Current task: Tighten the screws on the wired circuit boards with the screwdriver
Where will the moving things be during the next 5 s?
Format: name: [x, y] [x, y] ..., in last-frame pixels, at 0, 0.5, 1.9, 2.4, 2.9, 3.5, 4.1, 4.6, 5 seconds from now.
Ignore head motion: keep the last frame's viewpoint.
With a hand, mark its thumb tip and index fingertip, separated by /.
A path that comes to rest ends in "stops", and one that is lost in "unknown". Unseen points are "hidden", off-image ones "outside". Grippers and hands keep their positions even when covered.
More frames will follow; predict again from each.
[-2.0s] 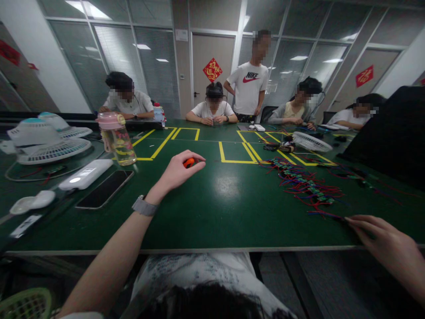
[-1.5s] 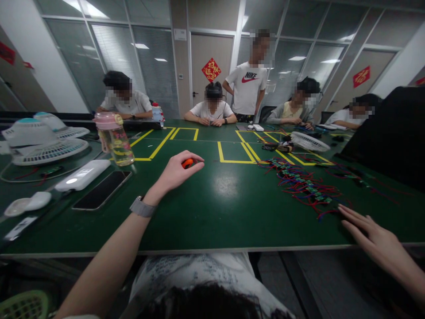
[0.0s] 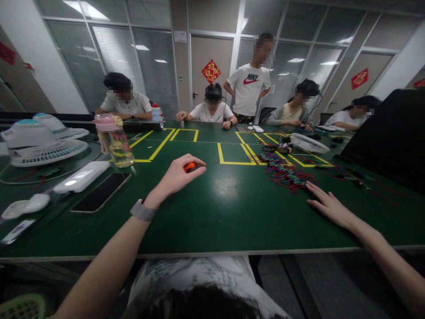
orange-handled screwdriver: [191, 167] [191, 167] [192, 169] [192, 169] [192, 169] [196, 170] [209, 176] [211, 178] [212, 179]
small wired circuit board: hidden hidden [259, 157] [249, 156] [231, 158] [212, 198] [215, 203] stops
left hand: [206, 169]/[205, 168] [206, 169]/[205, 168] [207, 170]/[207, 169] [207, 170]/[207, 170] [207, 170]/[208, 170] [201, 153]/[205, 149] [212, 161]/[215, 161] [214, 164]/[217, 165] [216, 166]/[219, 166]
right hand: [308, 198]/[304, 185] [307, 185]/[306, 187] [256, 156]/[258, 154] [247, 153]/[251, 153] [231, 156]/[229, 158] [216, 200]/[215, 200] [216, 205]/[215, 202] stops

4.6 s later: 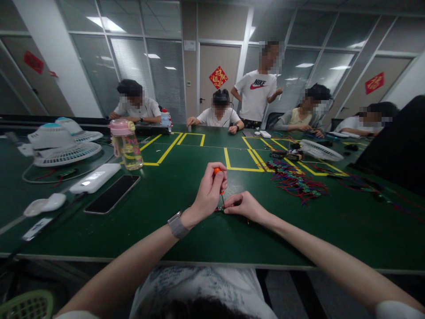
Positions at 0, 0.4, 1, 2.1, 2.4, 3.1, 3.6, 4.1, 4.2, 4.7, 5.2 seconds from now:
orange-handled screwdriver: [220, 185] [222, 187] [229, 186] [230, 185] [227, 184] [224, 184] [228, 182] [225, 184] [227, 184] stops
left hand: [224, 172]/[226, 172] [226, 174]/[228, 174] [244, 177]/[244, 173] [234, 172]/[242, 168] [234, 171]/[238, 167] [232, 172]/[234, 166] [230, 169]/[238, 162] [232, 172]/[236, 164] [234, 175]/[238, 165] [234, 177]/[244, 164] [238, 178]/[242, 168]

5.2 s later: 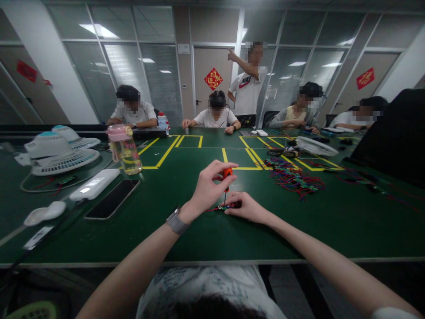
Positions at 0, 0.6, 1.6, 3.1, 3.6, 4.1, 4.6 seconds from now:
left hand: [236, 177]/[239, 167] [229, 169]/[237, 164] [233, 173]/[236, 166] [233, 177]/[241, 162] [230, 172]/[239, 163] [238, 180]/[243, 167] [237, 179]/[236, 167]

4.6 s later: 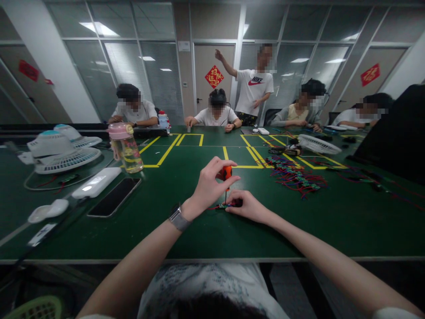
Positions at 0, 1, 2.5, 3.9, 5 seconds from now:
left hand: [238, 177]/[238, 165] [230, 169]/[240, 160] [235, 172]/[240, 162] [230, 168]/[234, 157] [230, 169]/[235, 161]

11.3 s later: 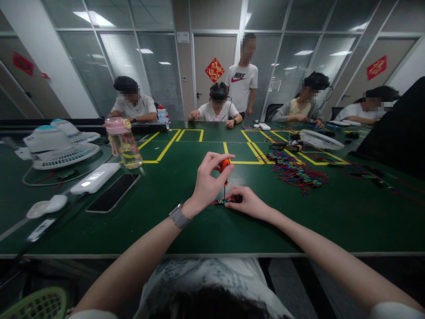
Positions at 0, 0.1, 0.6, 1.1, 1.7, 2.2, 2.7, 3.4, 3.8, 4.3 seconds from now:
left hand: [232, 166]/[235, 159] [231, 166]/[235, 158] [232, 166]/[235, 159] [225, 163]/[234, 153] [229, 164]/[235, 155] [232, 166]/[234, 158] [233, 167]/[235, 157] [227, 163]/[235, 152] stops

